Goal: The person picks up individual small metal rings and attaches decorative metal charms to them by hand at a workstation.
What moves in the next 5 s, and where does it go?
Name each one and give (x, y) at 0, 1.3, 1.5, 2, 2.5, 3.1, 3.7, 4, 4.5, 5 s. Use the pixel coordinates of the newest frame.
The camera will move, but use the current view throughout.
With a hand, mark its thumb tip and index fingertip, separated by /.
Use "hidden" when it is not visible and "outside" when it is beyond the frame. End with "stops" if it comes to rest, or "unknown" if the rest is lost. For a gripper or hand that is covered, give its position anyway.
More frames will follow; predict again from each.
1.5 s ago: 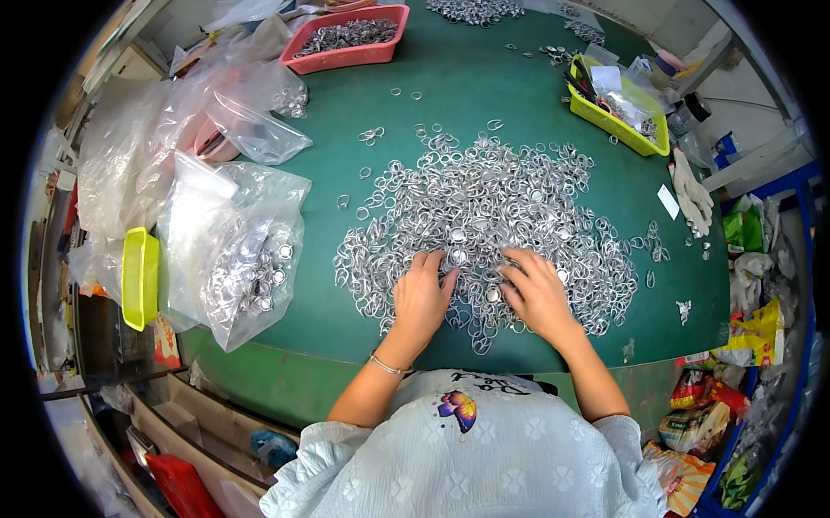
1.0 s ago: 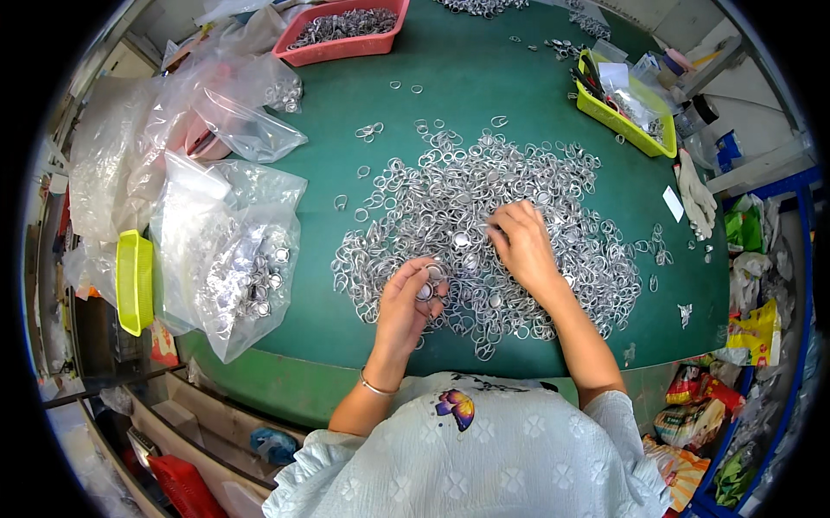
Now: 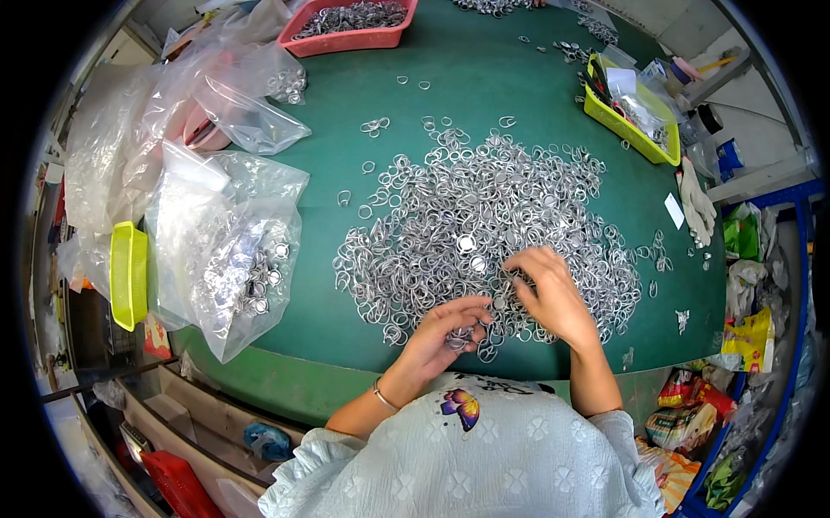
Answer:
first bunch of silver ring charms: (459, 337) (466, 332) (459, 331) (482, 330) (479, 332) (476, 336) (479, 346) (475, 348) (471, 349) (476, 338)
left hand: (473, 312)/(489, 300) (473, 304)/(487, 298) (466, 302)/(485, 292) (489, 309)/(504, 303) (483, 306)/(489, 319) (487, 309)/(494, 318) (492, 324)/(500, 329) (493, 331)/(501, 334) (486, 324)/(496, 326) (489, 313)/(496, 305)
right hand: (515, 283)/(508, 269) (479, 203)/(478, 193) (497, 215)/(495, 212) (506, 260)/(508, 234) (514, 231)/(518, 211) (498, 251)/(504, 220) (500, 316)/(492, 293) (515, 287)/(514, 271) (514, 286)/(514, 273) (512, 314)/(507, 300)

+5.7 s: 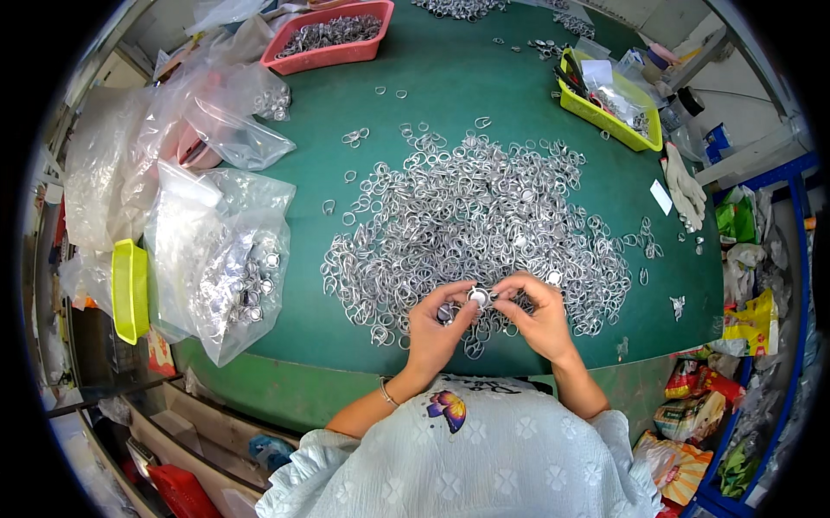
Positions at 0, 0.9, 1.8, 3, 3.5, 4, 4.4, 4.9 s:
first bunch of silver ring charms: (449, 312) (455, 313) (467, 292) (476, 274) (496, 287) (491, 292) (494, 298) (507, 315)
left hand: (475, 307)/(470, 284) (482, 308)/(475, 293) (461, 253)/(470, 274) (486, 256)/(494, 249) (498, 260)/(515, 259) (499, 268)/(513, 271) (501, 266)/(521, 269) (509, 274)/(534, 291)
right hand: (494, 307)/(496, 291) (506, 295)/(505, 283) (516, 258)/(524, 250) (533, 251)/(532, 246) (526, 262)/(525, 252) (545, 227)/(551, 228) (529, 225)/(534, 216) (533, 213)/(537, 208)

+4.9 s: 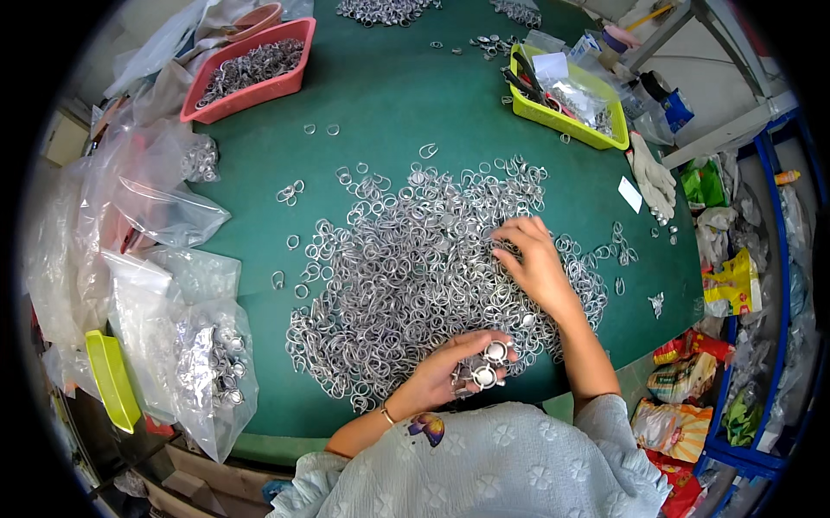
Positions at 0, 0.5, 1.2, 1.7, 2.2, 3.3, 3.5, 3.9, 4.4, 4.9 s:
first bunch of silver ring charms: (482, 368) (487, 368) (486, 370) (487, 370) (485, 368) (486, 360) (476, 354) (479, 355) (480, 352) (478, 348)
left hand: (479, 328)/(507, 337) (483, 330)/(513, 342) (485, 336)/(511, 347) (488, 340)/(512, 347) (488, 340)/(513, 344) (486, 332)/(511, 336) (468, 320)/(500, 323) (469, 322)/(501, 321) (478, 331)/(499, 324) (478, 328)/(496, 318)
right hand: (496, 253)/(500, 247) (489, 252)/(490, 239) (480, 242)/(483, 227) (485, 238)/(480, 229) (498, 231)/(495, 229) (473, 255)/(474, 244) (475, 292)/(466, 278) (460, 225)/(460, 215) (460, 211)/(464, 206) (518, 231)/(518, 228)

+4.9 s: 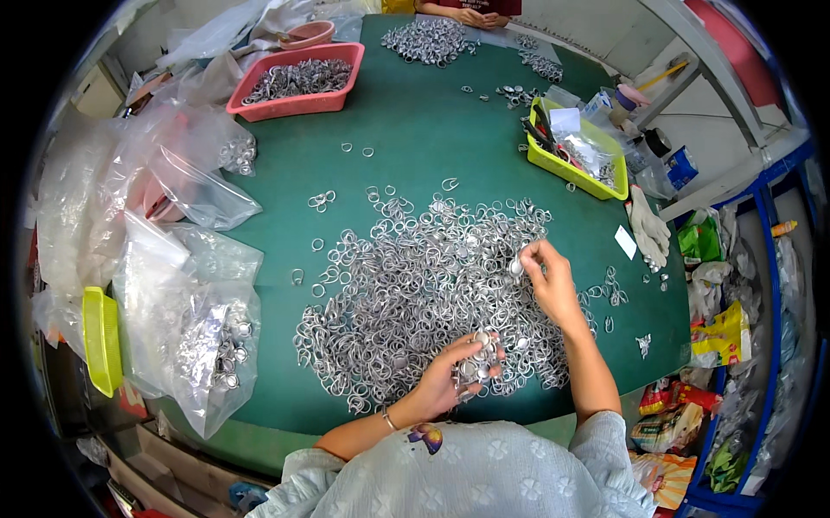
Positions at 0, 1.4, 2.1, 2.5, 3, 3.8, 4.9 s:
second bunch of silver ring charms: hidden hidden hidden hidden hidden (443, 397) (449, 420)
left hand: (478, 342)/(495, 336) (404, 505)/(401, 464) (455, 492)/(487, 493) (397, 354)/(395, 333) (395, 350)/(389, 346) (446, 399)/(455, 375) (444, 401)/(461, 400)
right hand: (522, 261)/(522, 258) (464, 422)/(462, 419) (532, 373)/(533, 368) (526, 335)/(535, 327) (514, 350)/(514, 345) (526, 356)/(523, 354) (477, 385)/(472, 375)

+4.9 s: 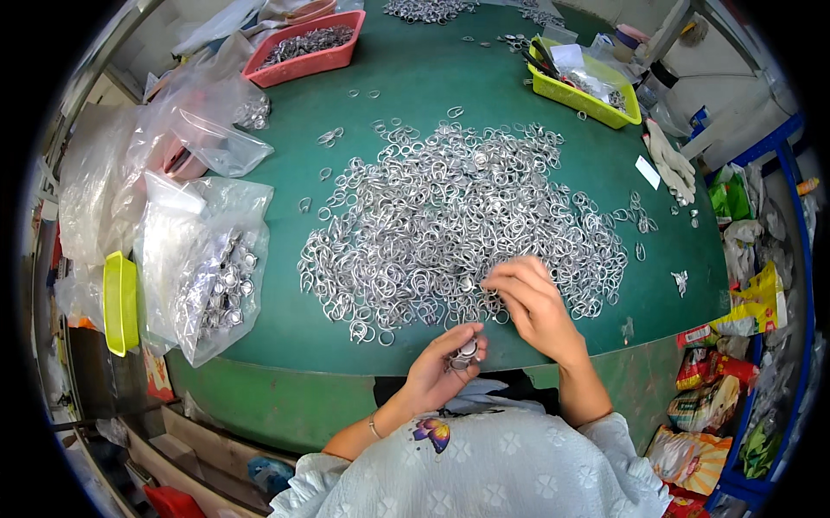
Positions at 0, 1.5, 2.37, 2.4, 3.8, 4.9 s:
second bunch of silver ring charms: (464, 352) (500, 284) (494, 273) (495, 272) (492, 284) (493, 277)
left hand: (458, 329)/(478, 328) (509, 273)/(517, 256) (485, 241)/(511, 235) (485, 245)/(510, 237) (493, 257)/(511, 256) (482, 244)/(505, 233)
right hand: (494, 306)/(487, 291) (533, 225)/(541, 210) (531, 258)/(529, 232) (524, 263)/(520, 237) (529, 201)/(534, 188) (523, 223)/(524, 222)

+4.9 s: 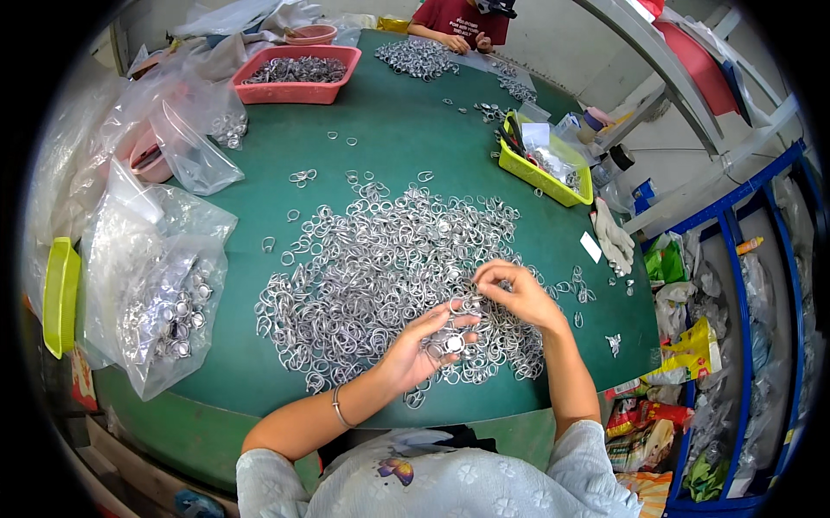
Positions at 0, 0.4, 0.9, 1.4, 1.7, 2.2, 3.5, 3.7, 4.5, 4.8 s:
second bunch of silver ring charms: (449, 341) (443, 340) (446, 345) (446, 345) (445, 347) (445, 348) (436, 334) (436, 337) (438, 327) (440, 337)
silver ring with round charm: hidden hidden (492, 283) (501, 282) (501, 283) (520, 286) (457, 311) (459, 319) (458, 305) (448, 312)
left hand: (443, 310)/(461, 300) (442, 314)/(457, 302) (446, 315)/(463, 305) (445, 315)/(464, 308) (446, 317)/(463, 310) (446, 318)/(465, 312) (450, 325)/(457, 323) (453, 325)/(462, 324) (449, 320)/(454, 309) (435, 305)/(456, 302)
right hand: (480, 292)/(480, 291) (484, 289)/(485, 279) (496, 283)/(498, 287) (506, 285)/(508, 286) (511, 293)/(514, 292) (531, 285)/(532, 285) (473, 317)/(478, 310) (467, 316)/(465, 310) (465, 312)/(470, 296) (458, 319)/(458, 303)

